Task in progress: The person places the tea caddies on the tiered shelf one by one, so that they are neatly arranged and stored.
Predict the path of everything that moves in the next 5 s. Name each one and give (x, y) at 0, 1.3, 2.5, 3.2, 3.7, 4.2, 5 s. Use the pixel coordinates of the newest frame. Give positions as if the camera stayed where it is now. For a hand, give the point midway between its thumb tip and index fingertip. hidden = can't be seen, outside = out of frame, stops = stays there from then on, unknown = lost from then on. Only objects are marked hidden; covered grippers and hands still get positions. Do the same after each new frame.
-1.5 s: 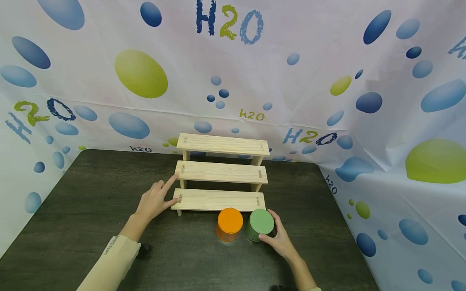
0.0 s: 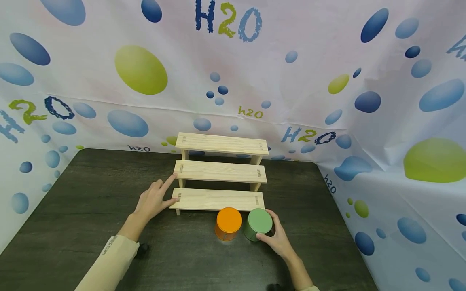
green tea caddy: (258, 225) (261, 219) (261, 210) (260, 207) (259, 204) (258, 201) (257, 196)
right hand: (261, 222) (265, 215) (266, 207) (265, 204) (263, 201) (262, 198) (260, 193)

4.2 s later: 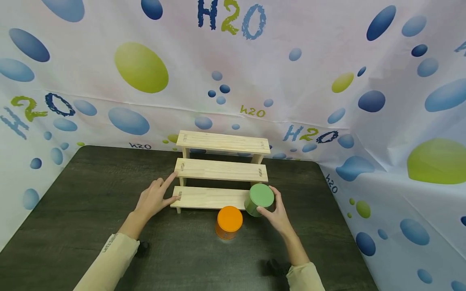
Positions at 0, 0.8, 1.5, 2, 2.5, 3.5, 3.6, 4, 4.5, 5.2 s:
right hand: (264, 197) (262, 192) (264, 192) (268, 196) (269, 206) (260, 219) (258, 220) (248, 223) (241, 223) (235, 222)

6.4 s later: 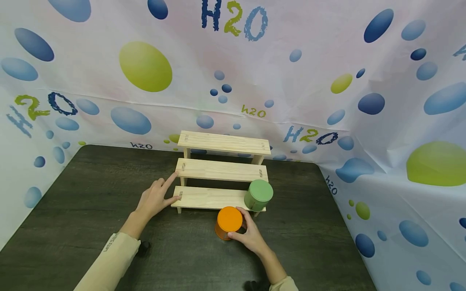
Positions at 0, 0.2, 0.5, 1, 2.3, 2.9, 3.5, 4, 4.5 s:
orange tea caddy: (229, 223) (229, 223) (230, 223) (228, 221) (227, 210) (226, 207) (225, 203) (224, 200) (223, 198)
right hand: (231, 220) (232, 221) (233, 221) (231, 218) (230, 207) (228, 204) (227, 200) (227, 198) (227, 195)

